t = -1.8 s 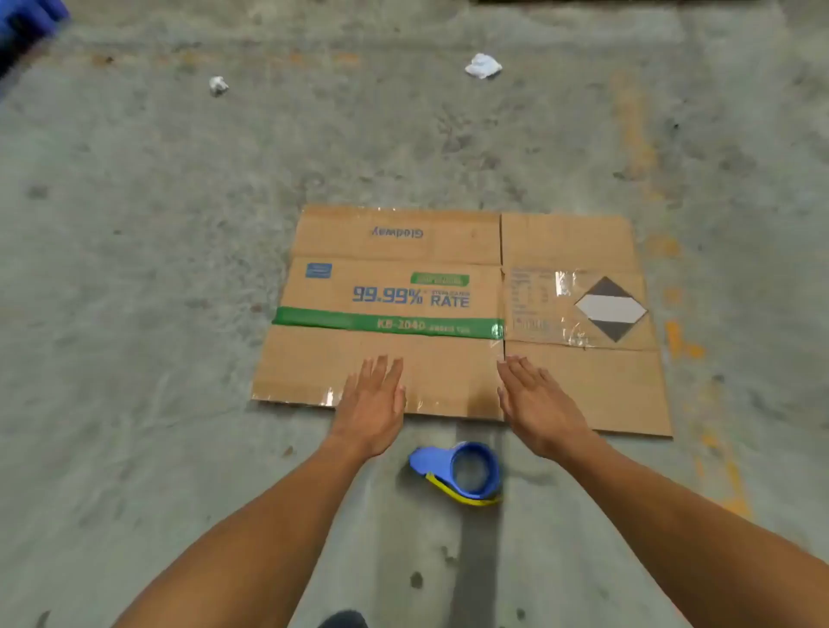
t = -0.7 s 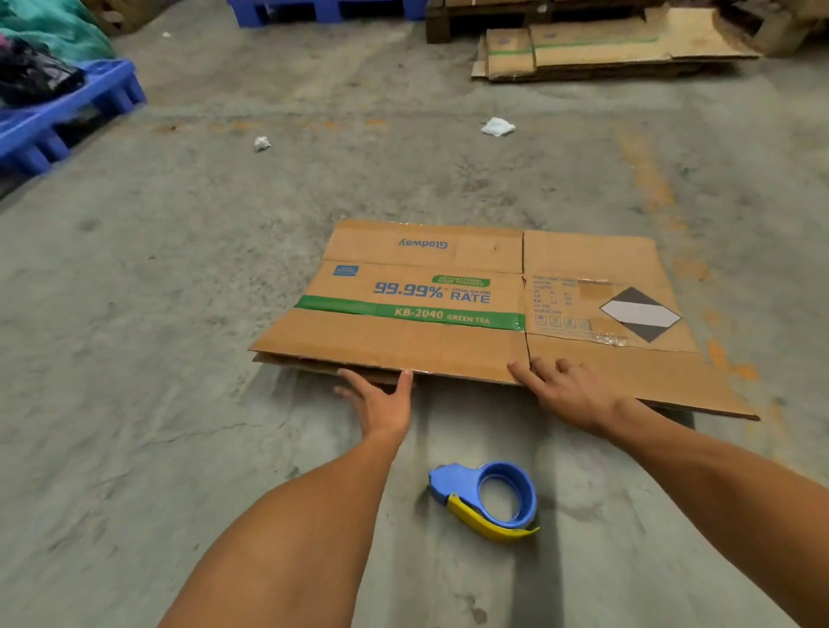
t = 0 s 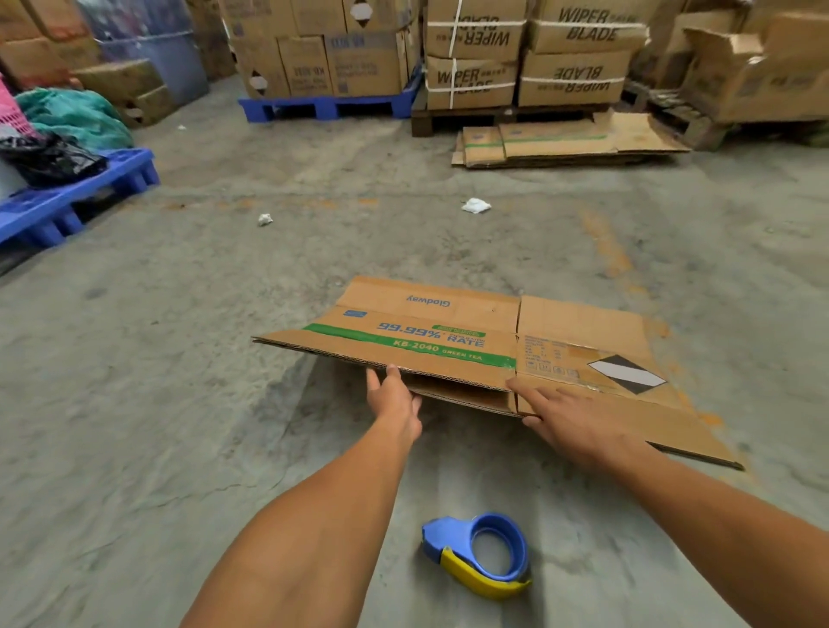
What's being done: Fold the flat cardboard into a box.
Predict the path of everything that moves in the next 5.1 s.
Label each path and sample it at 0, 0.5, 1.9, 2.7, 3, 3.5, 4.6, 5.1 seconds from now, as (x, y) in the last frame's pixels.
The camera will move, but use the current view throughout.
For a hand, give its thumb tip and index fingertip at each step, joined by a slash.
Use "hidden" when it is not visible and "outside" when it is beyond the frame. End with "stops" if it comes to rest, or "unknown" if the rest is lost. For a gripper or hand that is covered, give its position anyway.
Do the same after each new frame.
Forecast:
brown cardboard box with green stripe: (499, 356) (508, 329) (554, 301) (537, 286) (527, 283) (525, 286) (515, 287) (518, 307)
left hand: (396, 371)/(371, 371) (378, 316)/(352, 328) (376, 201)/(356, 146) (364, 206)/(345, 134) (378, 227)/(353, 155) (457, 164)/(412, 163) (481, 272)/(451, 256) (472, 320)/(443, 315)
right hand: (521, 414)/(508, 373) (578, 338)/(568, 332) (716, 207)/(701, 155) (727, 192)/(721, 144) (711, 193)/(710, 135) (665, 171)/(683, 173) (595, 307)/(597, 296) (600, 315)/(602, 303)

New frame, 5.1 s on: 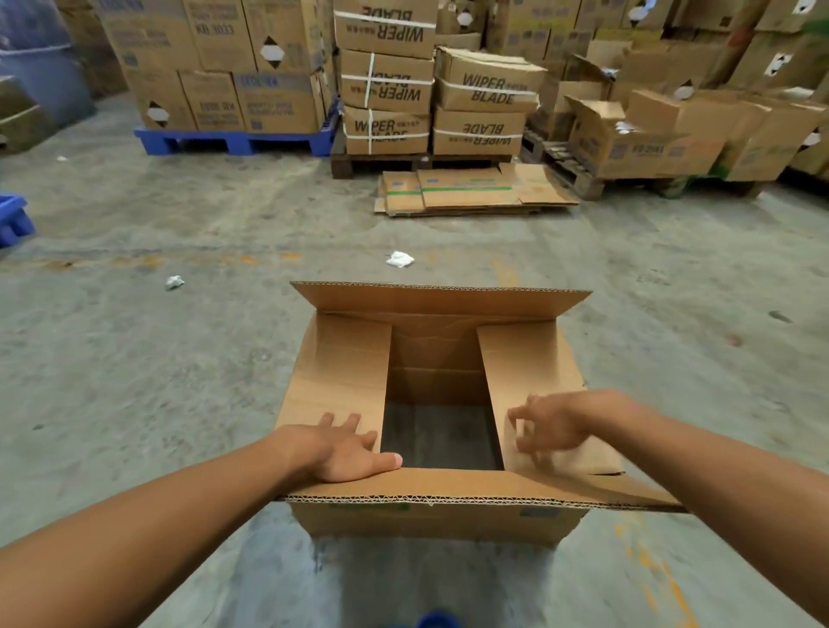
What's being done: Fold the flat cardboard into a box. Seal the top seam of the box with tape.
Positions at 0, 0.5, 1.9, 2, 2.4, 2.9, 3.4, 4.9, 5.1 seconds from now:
brown cardboard box with green stripe: (443, 421) (442, 432) (454, 426) (453, 427) (451, 445) (443, 488) (452, 484) (453, 488) (454, 495)
blue and yellow tape dispenser: (435, 620) (435, 620) (435, 620) (435, 620) (435, 620) (435, 620) outside (410, 565) (417, 471)
left hand: (401, 456)/(374, 433) (401, 453)/(375, 426) (369, 377)/(339, 347) (361, 377)/(329, 354) (335, 387)/(312, 364) (302, 420)/(288, 394) stops
right hand: (512, 436)/(514, 412) (478, 330)/(488, 344) (487, 390)/(481, 359) (497, 388)/(488, 360) (540, 381)/(557, 356) (547, 412)/(558, 390) outside outside/(360, 587) (381, 547)/(360, 496)

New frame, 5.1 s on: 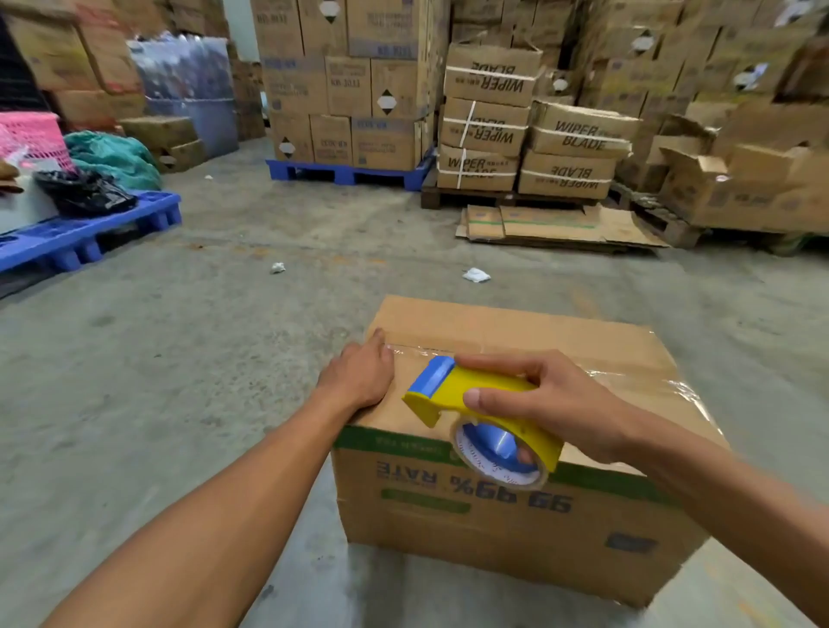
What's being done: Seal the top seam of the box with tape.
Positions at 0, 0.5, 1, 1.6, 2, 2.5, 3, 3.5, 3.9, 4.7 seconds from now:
blue and yellow tape dispenser: (486, 421) (521, 392) (533, 367) (549, 363) (551, 364) (541, 372) (527, 386) (536, 387) (542, 344) (520, 340)
left hand: (386, 345)/(378, 328) (388, 342)/(379, 325) (387, 346)/(382, 330) (470, 334)/(478, 344) (489, 362)/(491, 362) (490, 371)/(497, 361) (483, 375)/(491, 368) (485, 375)/(497, 367) (422, 328)/(429, 327) (349, 322)/(359, 324)
right hand: (470, 396)/(453, 358) (488, 345)/(479, 350) (508, 317)/(491, 322) (536, 313)/(507, 314) (538, 317)/(513, 319) (529, 328)/(507, 323) (528, 342)/(505, 327) (534, 344)/(508, 330) (533, 304)/(501, 292) (481, 306)/(465, 301)

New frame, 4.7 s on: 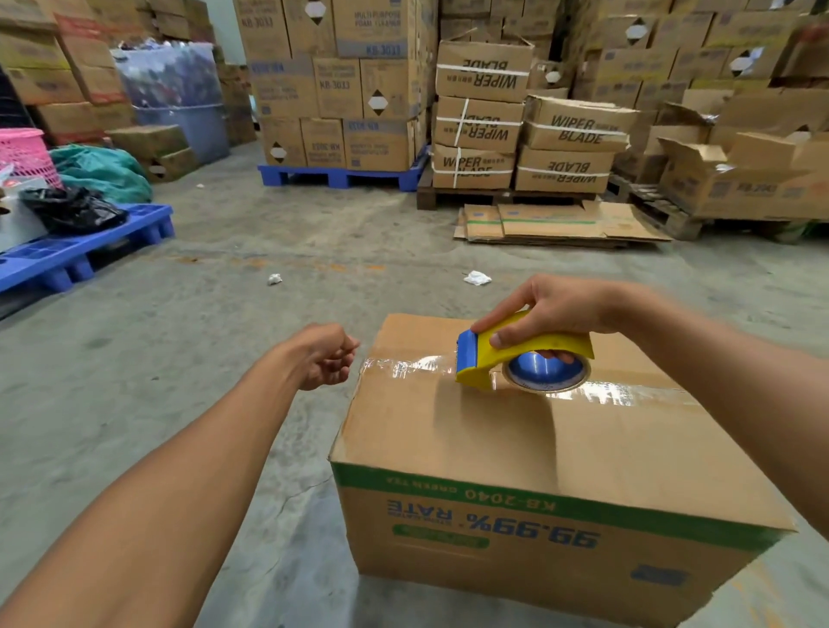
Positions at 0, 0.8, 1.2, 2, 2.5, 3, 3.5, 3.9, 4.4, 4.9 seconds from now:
brown cardboard box with green stripe: (544, 466) (544, 466) (544, 466) (550, 465) (554, 464) (542, 462) (543, 462) (533, 458) stops
blue and yellow tape dispenser: (528, 356) (507, 364) (503, 366) (503, 364) (615, 373) (610, 376) (615, 375) (684, 374) (683, 383) (675, 376)
left hand: (351, 349)/(361, 351) (341, 365)/(353, 365) (357, 383)/(362, 380) (438, 389)/(423, 352) (440, 390)/(426, 351) (547, 405)/(529, 367) (558, 413)/(534, 366) (557, 414)/(531, 367) (556, 414)/(532, 367) (603, 406)/(566, 363)
right hand: (491, 336)/(473, 330) (479, 347)/(461, 339) (473, 349)/(455, 345) (469, 349)/(456, 347) (577, 356)/(558, 348) (571, 358)/(554, 352) (577, 359)/(559, 352) (645, 359)/(620, 351) (652, 371)/(623, 361) (636, 365)/(610, 359)

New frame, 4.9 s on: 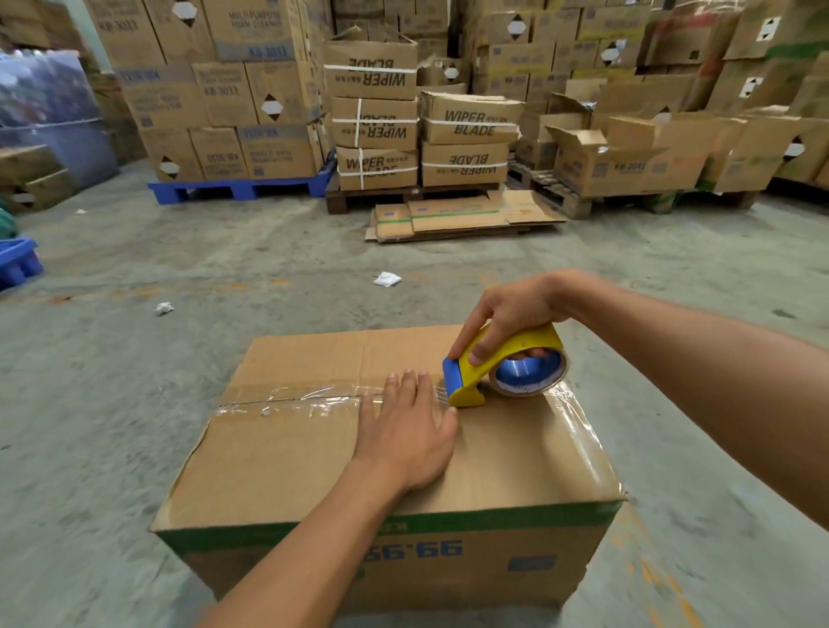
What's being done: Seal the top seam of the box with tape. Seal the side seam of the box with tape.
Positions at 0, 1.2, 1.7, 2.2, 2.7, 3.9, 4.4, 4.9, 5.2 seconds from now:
brown cardboard box with green stripe: (395, 469) (399, 462) (400, 453) (415, 455) (419, 451) (401, 457) (406, 467) (406, 479) (412, 465)
blue and yellow tape dispenser: (509, 364) (612, 350) (619, 356) (669, 366) (673, 385) (719, 418) (698, 426) (696, 402) (696, 396)
left hand: (450, 404)/(421, 364) (493, 405)/(456, 348) (585, 419)/(508, 362) (610, 419)/(513, 363) (613, 419)/(564, 361) (615, 408)/(583, 395) (609, 408)/(592, 406) (602, 397)/(585, 396) (573, 332)/(585, 358)
right hand: (472, 359)/(454, 356) (575, 345)/(550, 339) (593, 343)/(563, 339) (637, 350)/(609, 344) (648, 365)/(617, 357) (667, 394)/(646, 386) (664, 378)/(651, 368) (666, 352)/(652, 344) (679, 353)/(650, 338)

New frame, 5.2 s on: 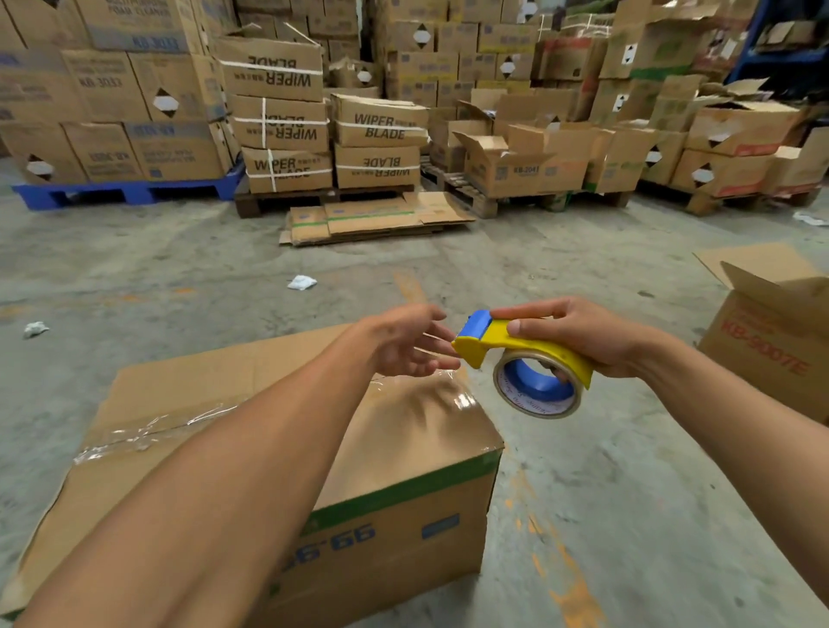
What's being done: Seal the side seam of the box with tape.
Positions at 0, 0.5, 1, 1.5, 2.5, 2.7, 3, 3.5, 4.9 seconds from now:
brown cardboard box with green stripe: (285, 479) (285, 479) (285, 479) (285, 479) (288, 415) (278, 407) (268, 413) (271, 417) (237, 476)
blue and yellow tape dispenser: (526, 363) (509, 365) (483, 361) (466, 358) (469, 368) (469, 367) (470, 364) (465, 367) (524, 457)
left hand: (440, 318)/(452, 340) (452, 356)/(456, 355) (419, 289)/(419, 290) (414, 303)/(416, 309) (415, 315)/(420, 315) (419, 313)/(428, 296) (426, 342)/(434, 321) (424, 341)/(437, 319) (461, 411)/(478, 377)
right hand: (511, 328)/(492, 317) (490, 326)/(476, 314) (459, 320)/(460, 309) (439, 320)/(443, 314) (441, 329)/(445, 325) (441, 329)/(447, 325) (442, 329)/(448, 328) (432, 325)/(446, 333) (494, 396)/(494, 399)

